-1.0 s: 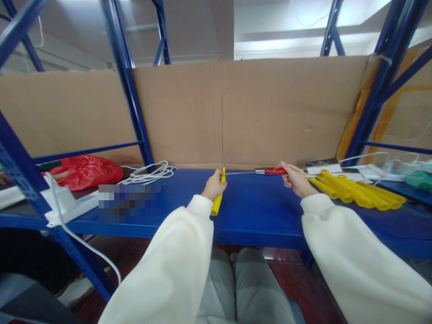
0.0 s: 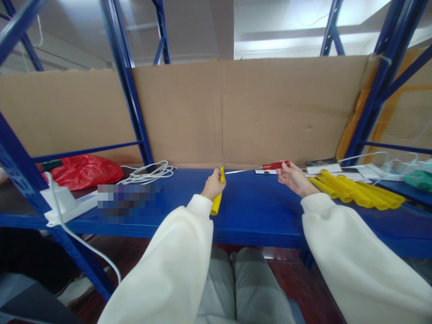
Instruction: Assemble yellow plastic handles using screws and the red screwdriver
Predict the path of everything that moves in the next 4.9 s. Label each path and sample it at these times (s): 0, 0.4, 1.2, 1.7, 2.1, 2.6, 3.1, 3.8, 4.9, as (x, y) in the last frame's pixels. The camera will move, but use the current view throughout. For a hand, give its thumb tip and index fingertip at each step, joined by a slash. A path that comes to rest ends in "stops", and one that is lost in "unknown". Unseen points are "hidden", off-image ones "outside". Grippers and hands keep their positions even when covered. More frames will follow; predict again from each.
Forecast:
right hand: (276, 158)/(282, 164) (277, 158)/(284, 168) (278, 159)/(277, 167) (280, 161)/(277, 170) (282, 157)/(280, 170) (278, 167)/(278, 171) (277, 161)/(276, 165) (273, 163)/(277, 169) (275, 161)/(278, 172)

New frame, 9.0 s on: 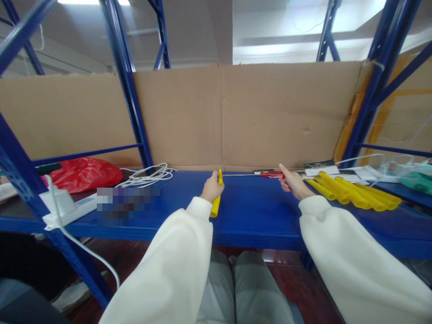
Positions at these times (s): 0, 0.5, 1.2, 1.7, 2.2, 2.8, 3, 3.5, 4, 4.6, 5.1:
red-handled screwdriver: (261, 175) (260, 177) (261, 175) (259, 175) (257, 176) (257, 176) (259, 176) (259, 175) (260, 176) (264, 186) (276, 185)
right hand: (277, 161)/(281, 175) (273, 166)/(276, 174) (272, 165)/(277, 174) (270, 169)/(275, 174) (267, 175)/(273, 175) (269, 176)/(273, 176) (269, 170)/(275, 177) (268, 172)/(275, 176) (268, 174)/(272, 177) (266, 191)/(271, 188) unknown

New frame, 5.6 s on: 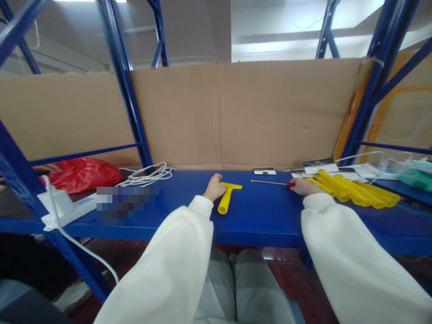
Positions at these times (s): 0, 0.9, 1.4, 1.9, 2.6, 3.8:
red-handled screwdriver: (284, 184) (283, 182) (273, 181) stops
black and white packaging card: (265, 171) (265, 171) (265, 171) (262, 171) (262, 165) (239, 164)
left hand: (226, 189)/(224, 178) (230, 184)/(233, 184) (224, 180)/(228, 179) (225, 182)/(229, 180) (225, 182)/(229, 180) (229, 171)/(228, 168)
right hand: (289, 186)/(287, 186) (291, 185)/(284, 183) (283, 180)/(276, 176) (268, 177)/(266, 174) (265, 168)/(265, 164) (246, 169)/(250, 170)

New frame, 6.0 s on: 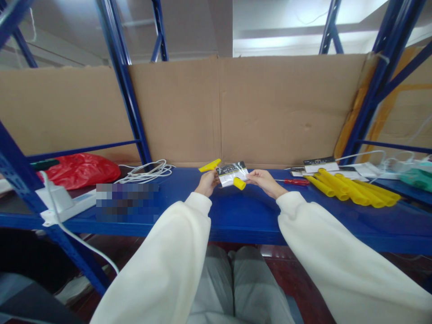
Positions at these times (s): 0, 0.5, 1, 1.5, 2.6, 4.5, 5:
yellow T-shaped plastic handle: (223, 173) (235, 181) (248, 188) (252, 188) (249, 188) hidden (344, 183)
black and white packaging card: (233, 174) (233, 172) (234, 170) (238, 169) (236, 171) hidden (337, 165)
left hand: (220, 166)/(220, 166) (220, 169)/(222, 168) (220, 164)/(227, 170) (230, 168)/(228, 171) (232, 180)/(234, 170) (231, 186)/(234, 181) (229, 181)/(231, 184)

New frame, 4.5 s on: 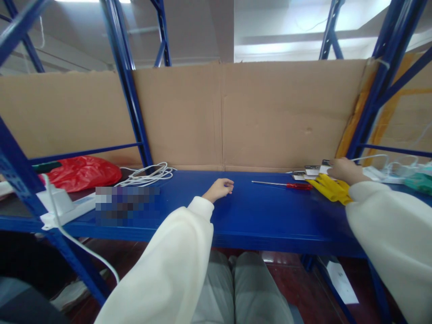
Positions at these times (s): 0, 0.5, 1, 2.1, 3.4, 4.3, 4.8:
red-handled screwdriver: (285, 184) (285, 184) (285, 184) (285, 184) (286, 185) (298, 185) (298, 185)
left hand: (232, 190)/(235, 185) (230, 184)/(232, 187) (228, 184)/(231, 188) (227, 184)/(230, 187) (190, 168)/(181, 158) (210, 181)/(211, 176) (210, 181)/(211, 176)

